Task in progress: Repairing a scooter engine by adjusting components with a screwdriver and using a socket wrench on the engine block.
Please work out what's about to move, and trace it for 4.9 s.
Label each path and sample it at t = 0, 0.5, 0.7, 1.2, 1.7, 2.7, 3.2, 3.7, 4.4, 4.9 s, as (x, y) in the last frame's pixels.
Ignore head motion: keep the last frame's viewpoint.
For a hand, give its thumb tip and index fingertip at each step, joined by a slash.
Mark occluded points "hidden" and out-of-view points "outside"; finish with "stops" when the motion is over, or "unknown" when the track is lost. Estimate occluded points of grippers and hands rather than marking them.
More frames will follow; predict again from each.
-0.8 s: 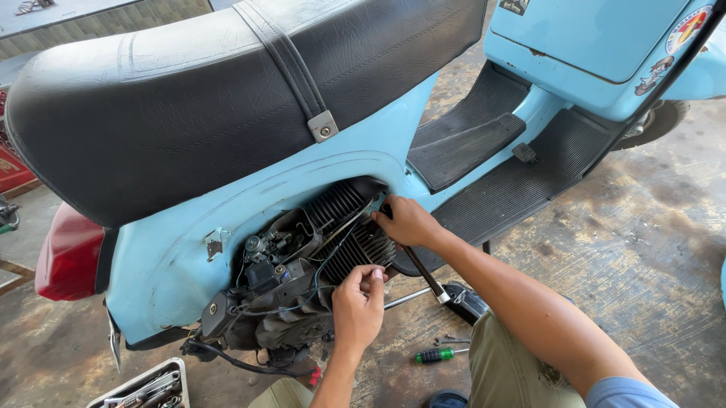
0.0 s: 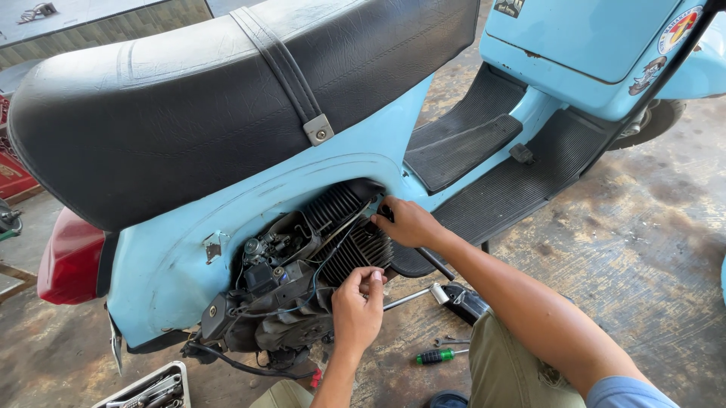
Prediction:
black-handled socket wrench: (423, 252) (429, 251) (387, 213) (386, 212) (380, 215) (426, 252) (387, 213) (383, 216) (386, 211) (382, 216)

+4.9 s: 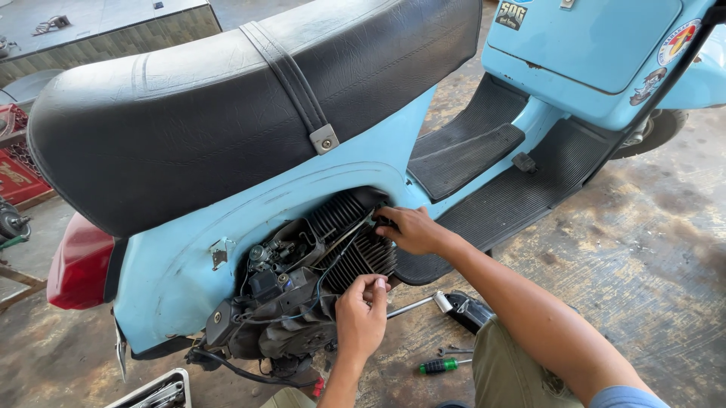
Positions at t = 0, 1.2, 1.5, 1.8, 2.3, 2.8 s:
black-handled socket wrench: (385, 221) (391, 220) (390, 221) (420, 267) (389, 221) (421, 270)
right hand: (379, 229)/(378, 219) (383, 224)/(384, 211) (382, 226)/(390, 224) (380, 225)/(392, 231) stops

